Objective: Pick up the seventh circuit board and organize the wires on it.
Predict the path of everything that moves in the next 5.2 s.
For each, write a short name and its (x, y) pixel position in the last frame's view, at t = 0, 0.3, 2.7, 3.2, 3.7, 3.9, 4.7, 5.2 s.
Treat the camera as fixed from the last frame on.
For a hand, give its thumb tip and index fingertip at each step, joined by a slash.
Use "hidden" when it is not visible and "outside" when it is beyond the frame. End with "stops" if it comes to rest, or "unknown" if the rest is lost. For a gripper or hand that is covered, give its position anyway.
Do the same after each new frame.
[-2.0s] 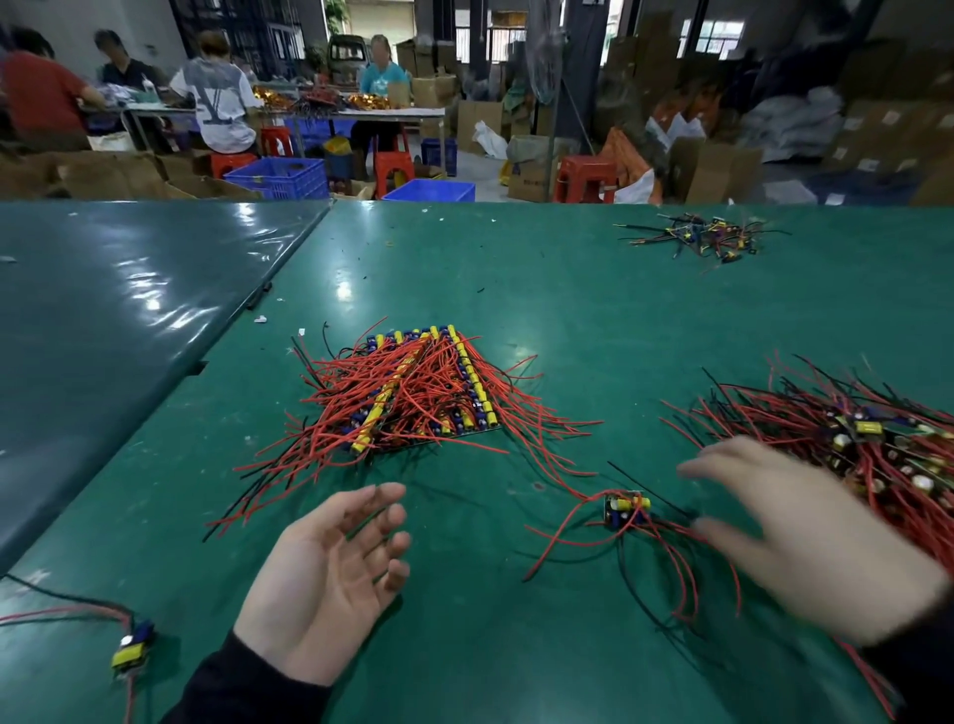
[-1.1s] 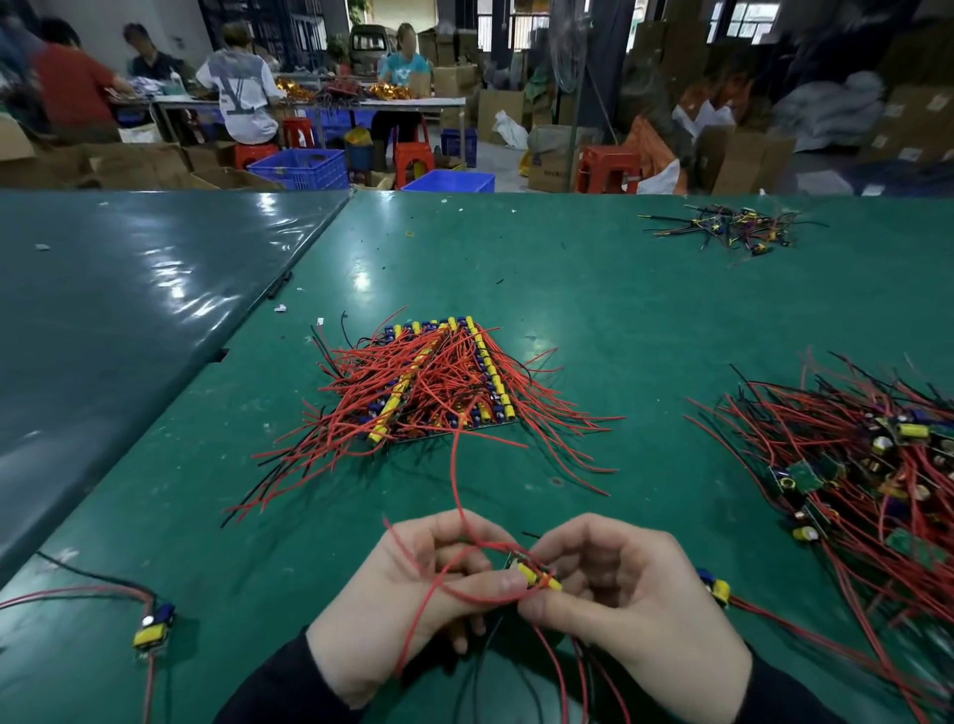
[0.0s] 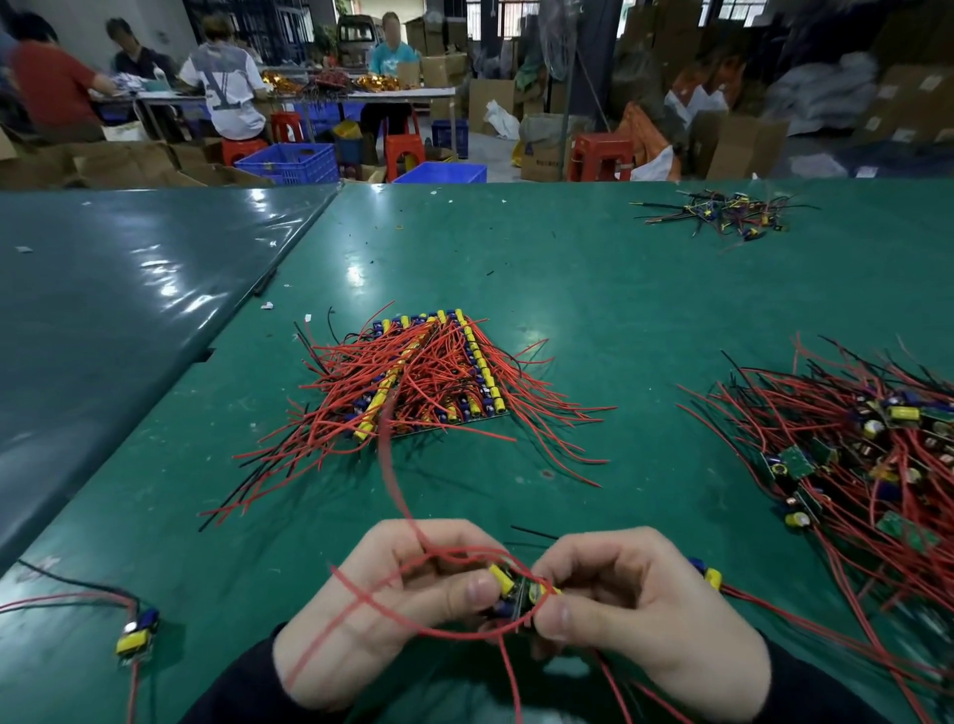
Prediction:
small circuit board with yellow transformer and red and black wires: (504, 588) (482, 614) hidden hidden (534, 699) (543, 666) (564, 660) (547, 658)
small circuit board with yellow transformer and red and black wires: (543, 597) (637, 687) (581, 552) stops
left hand: (521, 593)/(526, 582) (496, 620)/(507, 614) unknown
right hand: (529, 638)/(525, 623) (619, 704)/(635, 692) unknown

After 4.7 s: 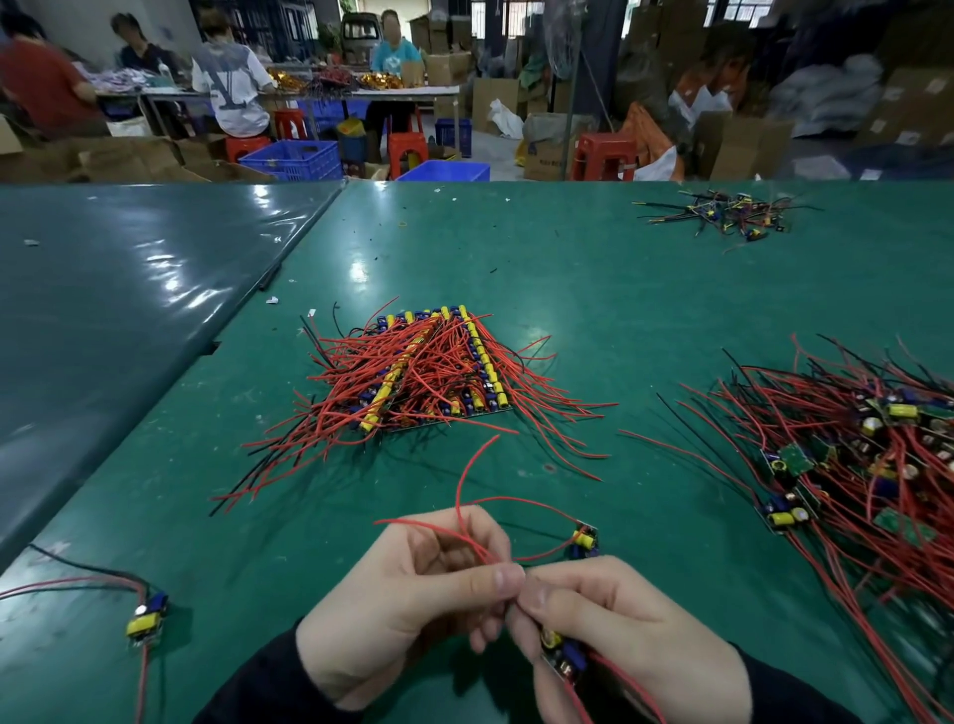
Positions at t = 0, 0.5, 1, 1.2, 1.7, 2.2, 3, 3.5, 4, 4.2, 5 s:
small circuit board with yellow transformer and red and black wires: (563, 652) (545, 647) (565, 641) (590, 663) (576, 662) (579, 641) (590, 644) (597, 645) (598, 664) (597, 653) (592, 634)
left hand: (535, 595)/(514, 583) (518, 572)/(514, 565) (530, 611)/(520, 576) (530, 602)/(519, 594) (491, 514)/(512, 550) (448, 471)/(493, 512) (475, 481)/(413, 577) (418, 460)/(452, 497) (436, 480)/(475, 517) (453, 485)/(495, 512) (459, 485)/(470, 468)
right hand: (512, 570)/(518, 641) (503, 595)/(480, 636) (515, 589)/(543, 654) (513, 572)/(558, 661) (508, 589)/(546, 670) (518, 565)/(557, 648) (500, 621)/(560, 688) (522, 576)/(573, 655) (515, 593)/(571, 664) (517, 596)/(570, 670) (531, 584)/(574, 651)

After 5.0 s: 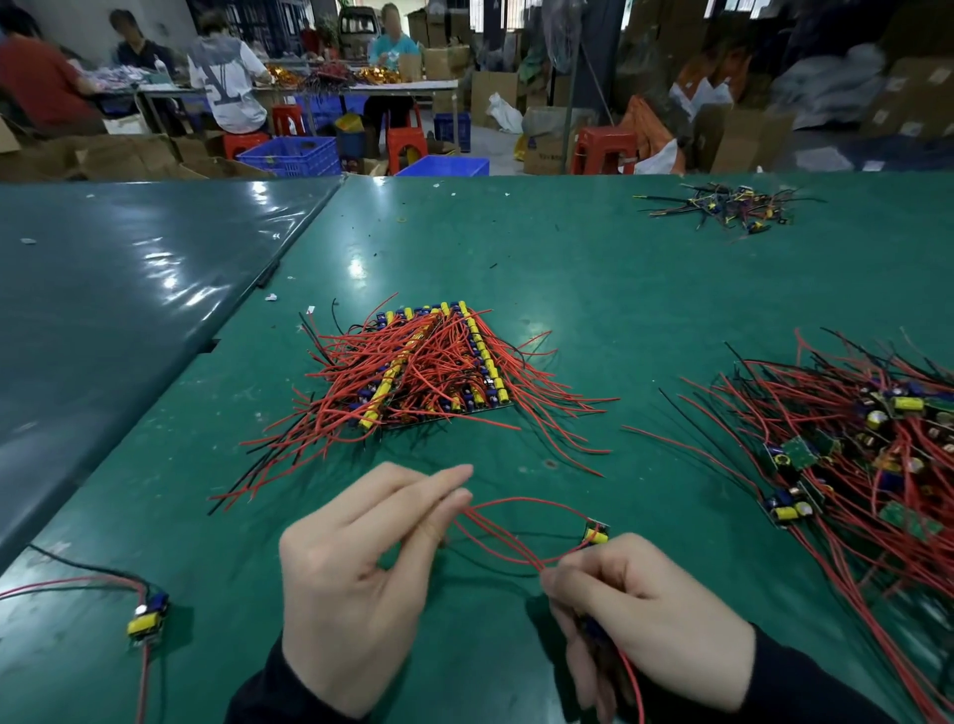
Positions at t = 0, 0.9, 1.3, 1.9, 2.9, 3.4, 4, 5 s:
small circuit board with yellow transformer and red and black wires: (593, 630) (584, 603) (592, 661) (600, 661) (575, 559) (566, 519) (525, 623) (564, 633)
left hand: (459, 482)/(470, 464) (534, 592)/(523, 506) (567, 610)/(563, 586) (429, 480)/(458, 474) (398, 449)/(459, 456) (524, 580)/(541, 535) (538, 610)/(527, 571) (540, 598)/(530, 558)
right hand: (532, 581)/(576, 648) (547, 528)/(555, 597) (526, 581)/(543, 663) (527, 583)/(570, 657) (515, 645)/(497, 644) (548, 568)/(555, 516) (540, 586)/(515, 587) (522, 572)/(514, 624)

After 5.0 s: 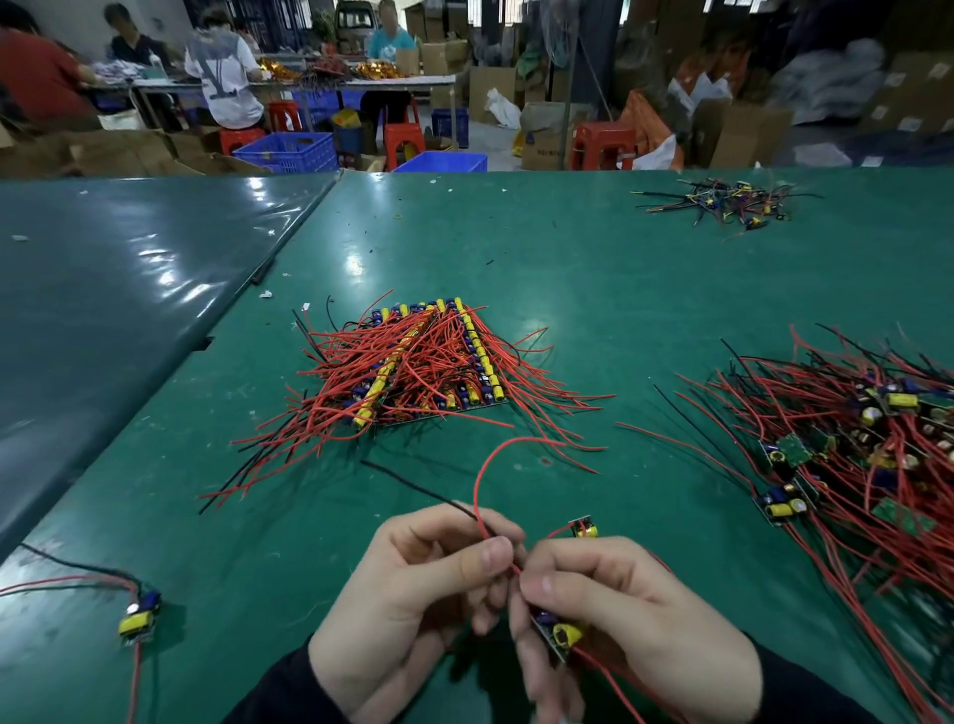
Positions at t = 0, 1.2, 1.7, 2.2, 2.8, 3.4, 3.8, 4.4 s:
left hand: (531, 595)/(523, 555) (434, 508)/(437, 461) (480, 534)/(483, 452) (529, 536)/(543, 552) (477, 503)/(513, 515) (398, 464)/(439, 458) (412, 462)/(399, 488) (473, 509)/(455, 519)
right hand: (514, 570)/(505, 621) (526, 578)/(535, 629) (530, 560)/(534, 604) (519, 564)/(521, 612) (529, 558)/(536, 598) (515, 577)/(523, 602) (516, 574)/(521, 596) (494, 686)/(500, 691)

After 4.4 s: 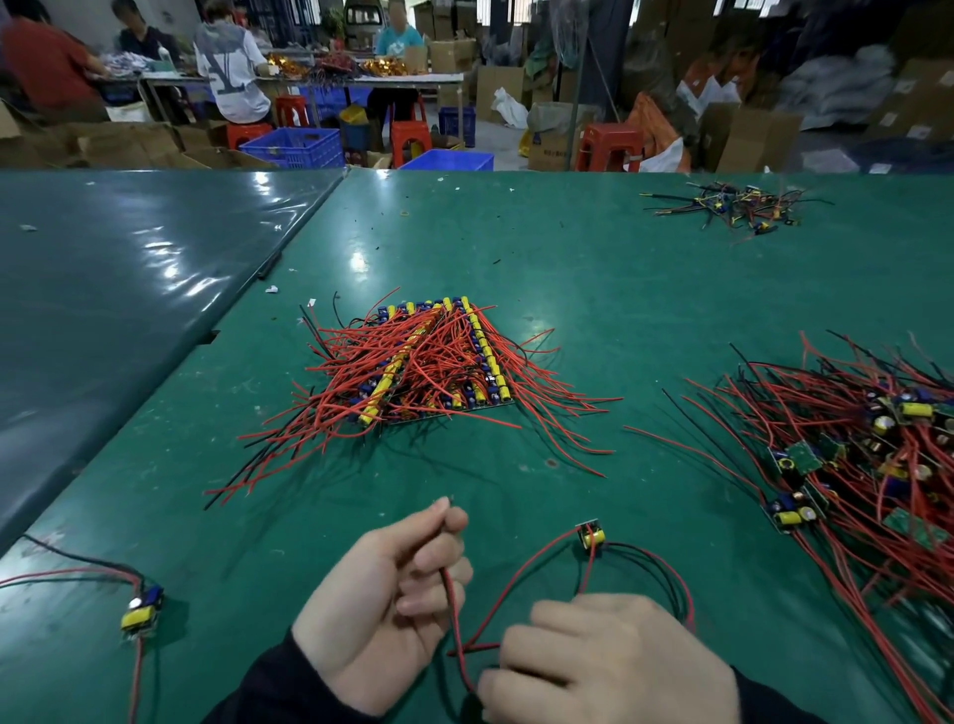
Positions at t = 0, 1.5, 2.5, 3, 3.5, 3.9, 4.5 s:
left hand: (484, 513)/(463, 522) (487, 539)/(491, 474) (461, 485)/(470, 514) (491, 488)/(416, 550) (446, 489)/(449, 523) (418, 473)/(443, 476) (421, 465)/(442, 500)
right hand: (500, 693)/(506, 699) (533, 566)/(541, 615) (525, 565)/(544, 625) (505, 651)/(519, 628) (539, 580)/(558, 599) (526, 581)/(541, 599) (519, 620)/(558, 642)

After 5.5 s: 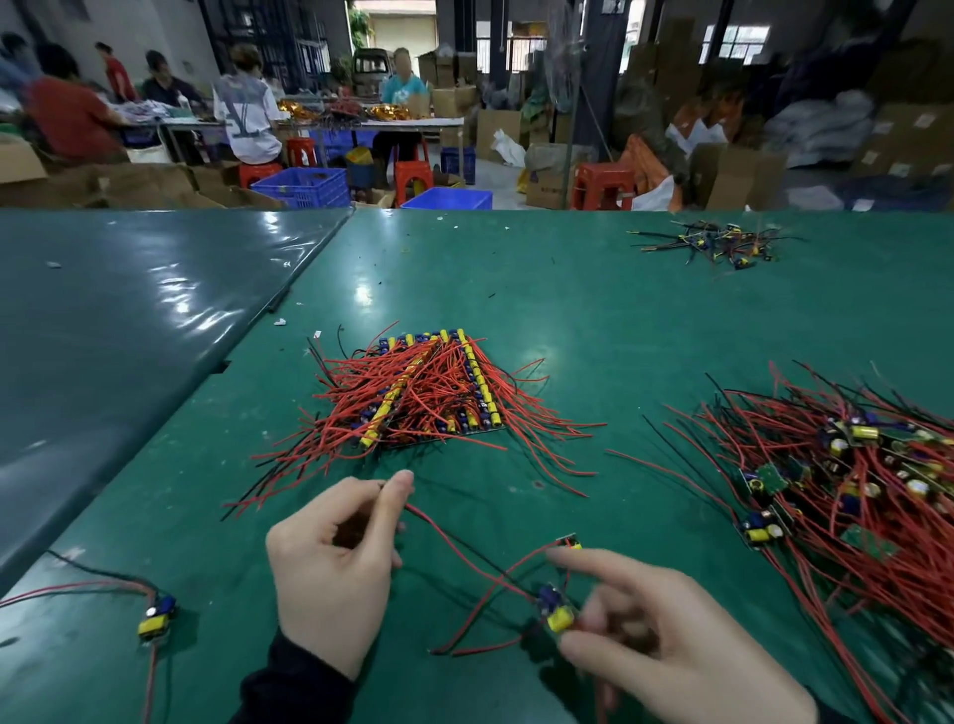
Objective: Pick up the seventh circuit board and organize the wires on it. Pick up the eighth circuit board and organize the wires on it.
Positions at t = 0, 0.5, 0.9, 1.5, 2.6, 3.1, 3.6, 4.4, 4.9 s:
small circuit board with yellow transformer and red and black wires: (556, 612) (719, 523) (875, 438) stops
small circuit board with yellow transformer and red and black wires: (569, 543) (569, 543) (552, 548) (525, 555) (500, 604) (519, 636) (536, 661) (534, 676) (533, 687)

